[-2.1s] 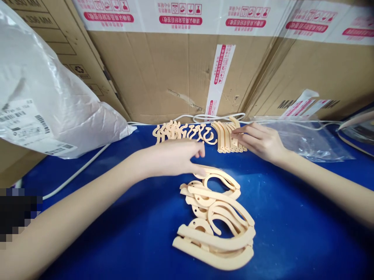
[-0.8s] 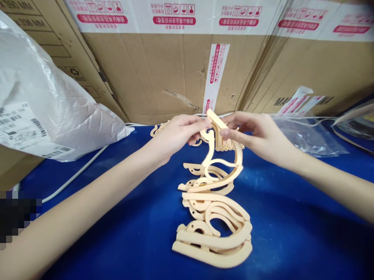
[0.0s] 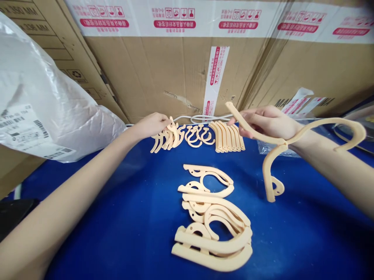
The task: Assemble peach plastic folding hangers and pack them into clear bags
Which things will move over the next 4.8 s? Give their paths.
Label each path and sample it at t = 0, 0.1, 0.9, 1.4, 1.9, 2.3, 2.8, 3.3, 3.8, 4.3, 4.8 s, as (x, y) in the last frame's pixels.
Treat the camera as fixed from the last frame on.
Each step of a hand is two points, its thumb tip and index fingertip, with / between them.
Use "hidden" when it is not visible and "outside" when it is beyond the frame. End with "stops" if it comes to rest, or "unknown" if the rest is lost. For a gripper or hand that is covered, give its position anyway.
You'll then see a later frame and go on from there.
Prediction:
peach folding hanger: (283, 145) (286, 141) (205, 137) (187, 141) (190, 146) (194, 147) (222, 108) (253, 143) (263, 139) (235, 129) (215, 125)
long peach hanger arm: hidden hidden hidden (243, 126) (236, 134) (237, 135) hidden hidden hidden hidden hidden
peach hanger hook: hidden hidden hidden hidden hidden hidden (193, 115) (200, 132) (203, 132) hidden hidden
left hand: (172, 122)/(167, 129) (173, 123)/(168, 124) (211, 147)/(220, 136) (207, 139)/(199, 137) (210, 125)/(196, 139) (205, 123)/(197, 136) (202, 112)/(198, 124) (201, 120)/(196, 135) (209, 116)/(208, 133) (219, 134)/(224, 143) (203, 129)/(207, 136)
right hand: (237, 117)/(232, 127) (239, 111)/(231, 118) (225, 130)/(225, 126) (233, 118)/(233, 125) (227, 124)/(228, 125) (227, 122)/(229, 121) (221, 112)/(218, 115) (225, 121)/(229, 135) (251, 83)/(246, 103) (244, 106)/(252, 109) (237, 131)/(219, 121)

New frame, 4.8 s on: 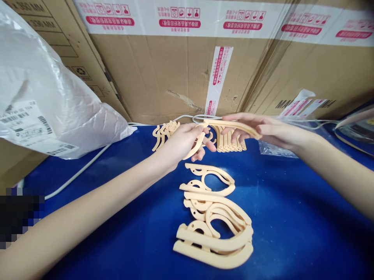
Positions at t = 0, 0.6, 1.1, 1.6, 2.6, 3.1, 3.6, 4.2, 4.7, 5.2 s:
peach folding hanger: (217, 124) (214, 133) (256, 119) (242, 137) hidden hidden hidden hidden hidden hidden
peach folding hanger: (214, 177) (214, 177) (214, 177) (214, 177) (251, 138) (286, 143) (208, 121) (217, 142) (204, 145) (206, 133)
short peach hanger end piece: hidden hidden hidden hidden (200, 143) (169, 127) hidden hidden hidden hidden
long peach hanger arm: hidden hidden hidden hidden hidden hidden hidden hidden (256, 136) (242, 133)
left hand: (206, 129)/(210, 135) (205, 133)/(209, 138) (162, 125)/(159, 127) (198, 161)/(194, 152) (210, 113)/(208, 126) (170, 116)/(169, 121) (209, 138)/(213, 136) (224, 152)/(227, 141) (212, 160)/(220, 147) (216, 136)/(218, 131)
right hand: (240, 131)/(222, 120) (221, 139)/(217, 143) (245, 119)/(244, 116) (243, 136)/(238, 135) (234, 120)/(223, 118) (243, 107)/(237, 112) (238, 120)/(248, 115) (231, 140)/(229, 139) (237, 124)/(237, 130) (239, 121)/(239, 119)

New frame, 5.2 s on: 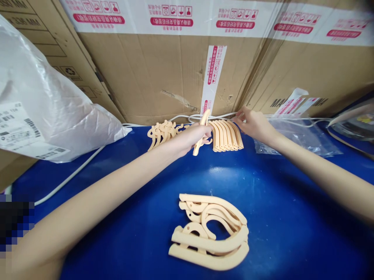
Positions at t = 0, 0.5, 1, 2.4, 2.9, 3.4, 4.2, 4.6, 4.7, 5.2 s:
peach folding hanger: (201, 133) (204, 133) (191, 142) (215, 130) (275, 145) (214, 123) (238, 123) (232, 131) (232, 135) hidden
peach hanger hook: hidden hidden hidden (198, 147) (198, 129) hidden hidden hidden hidden hidden
short peach hanger end piece: hidden hidden hidden hidden hidden hidden (176, 118) (156, 129) (156, 135) hidden
left hand: (212, 136)/(214, 131) (213, 136)/(216, 130) (200, 118)/(198, 135) (201, 127)/(193, 144) (199, 127)/(196, 132) (208, 123)/(208, 137) (180, 110)/(179, 121) (161, 120)/(158, 123) (164, 120)/(161, 119) (199, 211)/(196, 194)
right hand: (235, 120)/(235, 119) (233, 129)/(236, 129) (214, 145)/(219, 140) (227, 133)/(220, 136) (242, 104)/(238, 111) (247, 116)/(248, 113) (227, 108)/(224, 119) (227, 128)/(225, 128) (225, 134)/(222, 134) (226, 136)/(222, 139)

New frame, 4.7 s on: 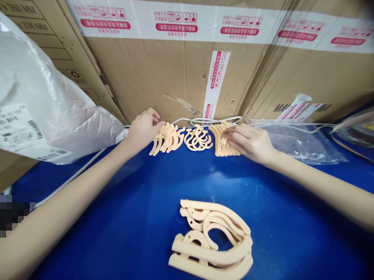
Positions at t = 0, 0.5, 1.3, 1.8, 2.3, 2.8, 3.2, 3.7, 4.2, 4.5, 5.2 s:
peach folding hanger: (218, 231) (219, 231) (227, 223) (240, 199) (286, 168) (307, 158) (233, 129) (216, 144) (211, 155) (208, 149) (198, 156)
short peach hanger end piece: hidden hidden hidden hidden (220, 150) (177, 132) hidden hidden hidden hidden hidden
long peach hanger arm: hidden hidden hidden hidden hidden hidden hidden hidden hidden (257, 126) (241, 139)
left hand: (166, 124)/(163, 122) (201, 220)/(198, 201) (208, 202)/(202, 197) (217, 158)/(211, 169) (212, 148)/(209, 153) (178, 122)/(174, 129) (208, 116)/(208, 138) (222, 159)/(225, 145) (219, 172)/(226, 160) (211, 166)/(213, 157) (220, 138)/(212, 150)
right hand: (227, 139)/(225, 139) (229, 141)/(225, 143) (227, 143)/(222, 143) (219, 163)/(215, 156) (238, 135)/(240, 149) (254, 119)/(240, 121) (264, 108)/(270, 100) (232, 142)/(230, 134) (235, 147)/(227, 143) (248, 119)/(244, 126) (241, 126)/(240, 129)

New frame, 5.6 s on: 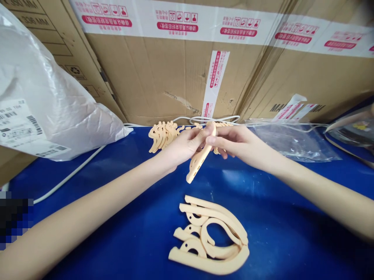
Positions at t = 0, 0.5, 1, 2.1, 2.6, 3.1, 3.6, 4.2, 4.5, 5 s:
peach folding hanger: (200, 154) (229, 121) (265, 144) (216, 136) (241, 120) (235, 138) hidden hidden hidden hidden
peach folding hanger: (218, 237) (218, 237) (218, 237) (218, 237) (218, 237) (218, 237) (224, 235) (237, 193) (252, 176) (276, 153)
peach hanger hook: hidden (193, 129) (201, 124) hidden hidden hidden hidden hidden hidden hidden
short peach hanger end piece: hidden hidden hidden hidden hidden hidden hidden (191, 165) (199, 165) (167, 132)
left hand: (220, 122)/(209, 144) (195, 113)/(188, 134) (199, 123)/(195, 135) (213, 134)/(213, 141) (171, 120)/(169, 117) (201, 226)/(198, 207) (202, 196)/(194, 200) (207, 142)/(206, 153) (205, 139)/(202, 148) (173, 116)/(167, 113)
right hand: (206, 141)/(211, 152) (224, 117)/(219, 119) (232, 110)/(231, 122) (218, 135)/(216, 141) (231, 117)/(229, 117) (231, 140)/(226, 140) (231, 142)/(222, 141) (218, 148)/(215, 146) (226, 145)/(220, 149) (241, 111)/(234, 115)

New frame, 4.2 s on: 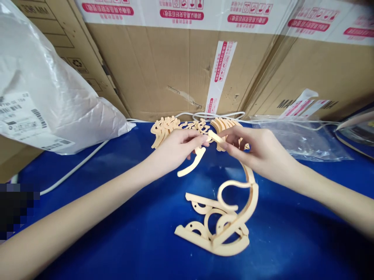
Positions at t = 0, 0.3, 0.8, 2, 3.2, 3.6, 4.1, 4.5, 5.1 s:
peach folding hanger: (240, 191) (255, 173) (282, 150) (212, 136) (214, 127) (232, 105) (293, 133) (229, 126) (225, 124)
short peach hanger end piece: (193, 162) (201, 162) (168, 128) hidden hidden hidden hidden hidden hidden
left hand: (210, 138)/(208, 150) (208, 135)/(204, 145) (175, 111)/(169, 108) (226, 139)/(229, 140) (228, 96)/(224, 121) (213, 94)/(206, 116) (206, 112)/(203, 126) (207, 106)/(205, 126) (220, 116)/(222, 131)
right hand: (221, 145)/(218, 142) (230, 142)/(223, 146) (246, 106)/(238, 110) (228, 130)/(222, 124) (221, 116)/(223, 134) (235, 109)/(232, 114) (245, 99)/(235, 114) (253, 98)/(259, 92) (228, 126)/(230, 127)

